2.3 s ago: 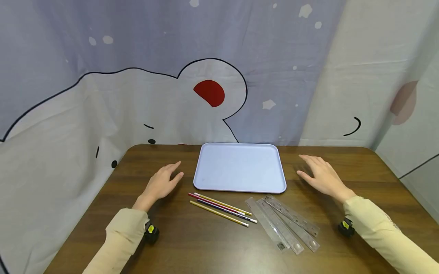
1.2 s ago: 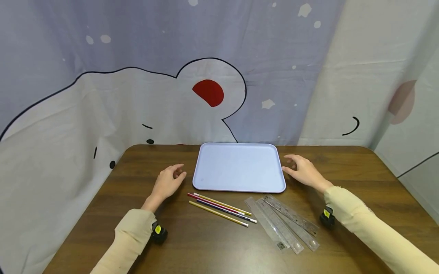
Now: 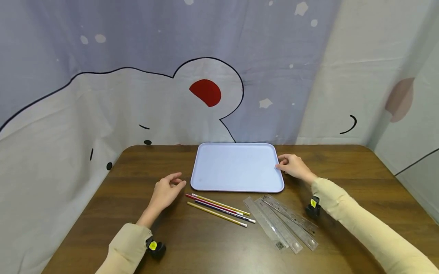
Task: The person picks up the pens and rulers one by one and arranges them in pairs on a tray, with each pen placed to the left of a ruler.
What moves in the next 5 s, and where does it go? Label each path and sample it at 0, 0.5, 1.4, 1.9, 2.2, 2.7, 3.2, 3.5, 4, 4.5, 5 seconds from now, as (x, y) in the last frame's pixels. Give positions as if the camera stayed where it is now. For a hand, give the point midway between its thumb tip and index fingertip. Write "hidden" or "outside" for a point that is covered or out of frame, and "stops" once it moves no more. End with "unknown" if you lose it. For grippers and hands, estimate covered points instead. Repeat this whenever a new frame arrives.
left hand: (181, 176) (184, 184) (197, 198) (204, 205) (207, 207) (211, 211) (212, 213) (212, 214) (212, 216) (212, 220) (215, 217)

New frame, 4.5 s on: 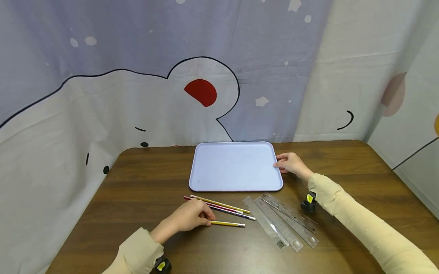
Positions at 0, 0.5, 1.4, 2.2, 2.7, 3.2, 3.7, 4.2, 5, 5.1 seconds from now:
yellow pencil: (213, 222) (215, 218) (213, 215) (211, 205) (209, 202) (207, 196) (207, 192) (206, 190) (203, 185) (203, 184)
left hand: (211, 221) (214, 218) (215, 210) (211, 200) (208, 197) (206, 192) (206, 188) (205, 185) (202, 179) (202, 179)

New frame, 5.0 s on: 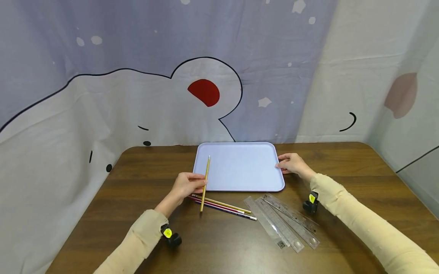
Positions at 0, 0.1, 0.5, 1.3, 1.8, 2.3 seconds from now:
yellow pencil: (205, 184) (205, 183) (204, 181) (204, 177) stops
left hand: (204, 179) (204, 178) (203, 177) (203, 173) stops

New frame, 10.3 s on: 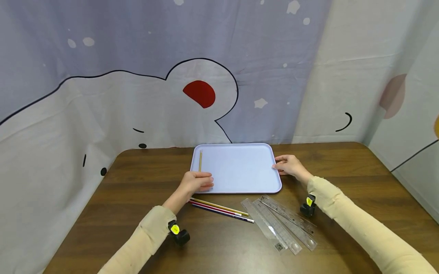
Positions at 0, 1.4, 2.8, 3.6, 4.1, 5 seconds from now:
left hand: (210, 177) (227, 184) (251, 193) (254, 193) (255, 193) (258, 195)

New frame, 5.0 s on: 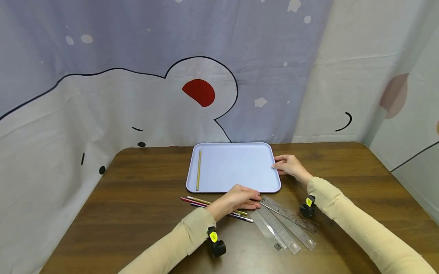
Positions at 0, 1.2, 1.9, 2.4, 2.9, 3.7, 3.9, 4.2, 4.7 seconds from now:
left hand: (257, 195) (261, 197) (263, 200) (264, 201) (265, 202) (266, 203) (266, 203) stops

